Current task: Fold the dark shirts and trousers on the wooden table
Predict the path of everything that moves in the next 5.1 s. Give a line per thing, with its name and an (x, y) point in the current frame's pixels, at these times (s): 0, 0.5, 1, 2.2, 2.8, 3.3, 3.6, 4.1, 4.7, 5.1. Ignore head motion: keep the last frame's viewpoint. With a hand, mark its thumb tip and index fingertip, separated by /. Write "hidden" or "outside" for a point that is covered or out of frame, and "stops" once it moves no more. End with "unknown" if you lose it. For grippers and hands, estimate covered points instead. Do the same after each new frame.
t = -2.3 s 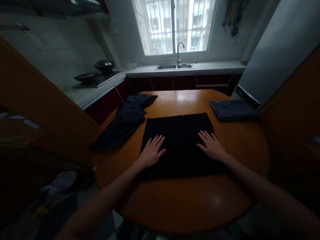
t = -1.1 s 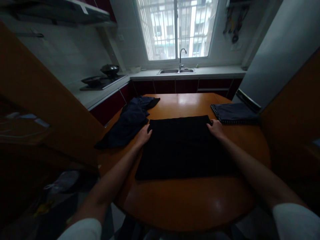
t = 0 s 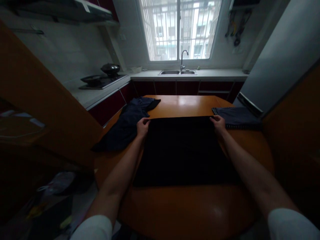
black folded garment: (183, 148) (185, 160) (185, 163) stops
left hand: (150, 121)/(150, 120) (138, 150)/(140, 148) (135, 169)/(140, 169) (146, 176)/(148, 175) (142, 183)/(146, 183) (182, 152)/(182, 142) (185, 158)/(184, 145) (155, 157)/(150, 146) (178, 181)/(183, 167) (182, 146)/(184, 137)
right hand: (208, 116)/(211, 118) (229, 148)/(226, 146) (236, 167)/(232, 166) (228, 175)/(225, 173) (236, 177)/(232, 177) (192, 146)/(190, 138) (188, 152)/(190, 141) (208, 151)/(212, 142) (188, 169)/(187, 155) (184, 144)/(183, 136)

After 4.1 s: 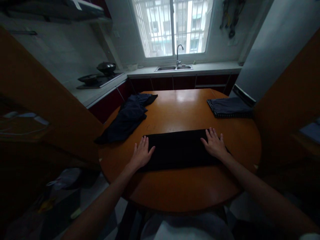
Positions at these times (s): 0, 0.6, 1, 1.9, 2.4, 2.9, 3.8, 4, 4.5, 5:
black folded garment: (180, 149) (180, 149) (180, 149) (180, 149) (180, 149) (181, 139) (170, 137) stops
left hand: (154, 146)/(148, 137) (174, 163)/(179, 152) (178, 134)/(180, 127) (179, 133)/(179, 126) (179, 133)/(179, 126) (179, 133)/(179, 126) (183, 129)/(181, 120) (184, 133)/(184, 120) (183, 133)/(184, 121) (184, 133)/(187, 127)
right hand: (201, 138)/(206, 130) (184, 153)/(183, 142) (180, 132)/(179, 125) (185, 128)/(188, 122) (185, 129)/(188, 123) (210, 129)/(212, 130) (185, 125)/(183, 126) (190, 121)/(188, 124) (193, 128)/(192, 129) (194, 138)/(194, 138)

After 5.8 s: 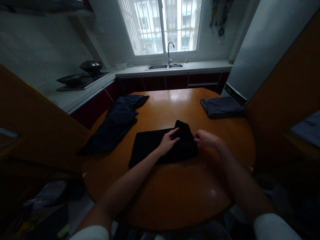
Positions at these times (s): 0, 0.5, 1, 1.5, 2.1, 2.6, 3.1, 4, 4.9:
black folded garment: (163, 145) (163, 145) (162, 145) (162, 146) (153, 148) stops
left hand: (180, 139)/(180, 127) (180, 138)/(179, 128) (177, 133)/(178, 127) (177, 141)/(180, 131) (140, 151)/(139, 140) (130, 155)/(130, 148) (130, 168)/(132, 170) (132, 159)/(130, 166) (137, 134)/(134, 140)
right hand: (195, 139)/(197, 143) (181, 148)/(182, 148) (175, 147)/(175, 150) (194, 123)/(191, 126) (164, 131)/(162, 126) stops

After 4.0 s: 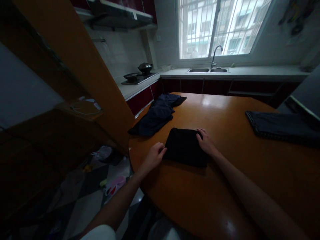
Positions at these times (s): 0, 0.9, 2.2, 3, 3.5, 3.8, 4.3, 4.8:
left hand: (166, 148)/(164, 153) (172, 128)/(169, 132) (184, 138)/(181, 130) (168, 157)/(173, 153) (165, 153)/(165, 156) (173, 129)/(172, 130) (175, 128)/(172, 132) (172, 128)/(167, 132)

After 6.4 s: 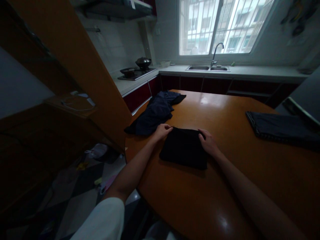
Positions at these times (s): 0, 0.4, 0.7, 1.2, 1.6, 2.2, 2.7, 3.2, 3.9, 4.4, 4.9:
black folded garment: (184, 147) (184, 147) (185, 146) (185, 146) (186, 146) (184, 144) (188, 145) (233, 143) (316, 154) (309, 122) (281, 122)
left hand: (172, 127)/(171, 130) (174, 127)/(176, 124) (187, 141)/(188, 131) (174, 128)/(172, 122) (173, 151)/(175, 141) (165, 153)/(169, 142) (167, 159)/(170, 147) (208, 124)/(208, 120) (278, 133)/(274, 132) (283, 100)/(279, 103) unknown
right hand: (199, 134)/(196, 129) (199, 134)/(196, 129) (198, 133)/(196, 127) (210, 131)/(208, 128) (202, 144)/(203, 144) (198, 133)/(197, 136) (199, 135)/(201, 136) (240, 127)/(241, 121) outside outside (296, 112)/(298, 114)

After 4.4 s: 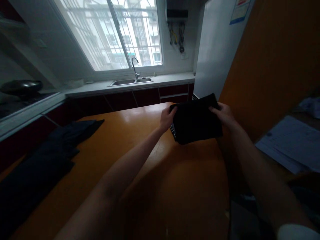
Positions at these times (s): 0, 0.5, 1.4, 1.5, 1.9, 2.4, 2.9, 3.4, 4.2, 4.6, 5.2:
black folded garment: (197, 121) (190, 121) stops
navy blue garment: (50, 153) (50, 153) (50, 153) (50, 153) (50, 153) (50, 153) (50, 153) (57, 165) (86, 166) (82, 166) (125, 152)
right hand: (207, 109)/(208, 107) (194, 111)/(196, 111) (185, 117)/(187, 112) (175, 126)/(178, 121) (141, 158)/(143, 148) (133, 163)/(135, 154) (136, 161)/(138, 154) (137, 161)/(139, 154) (138, 160)/(138, 155) (137, 159)/(136, 154) (163, 140)/(161, 138)

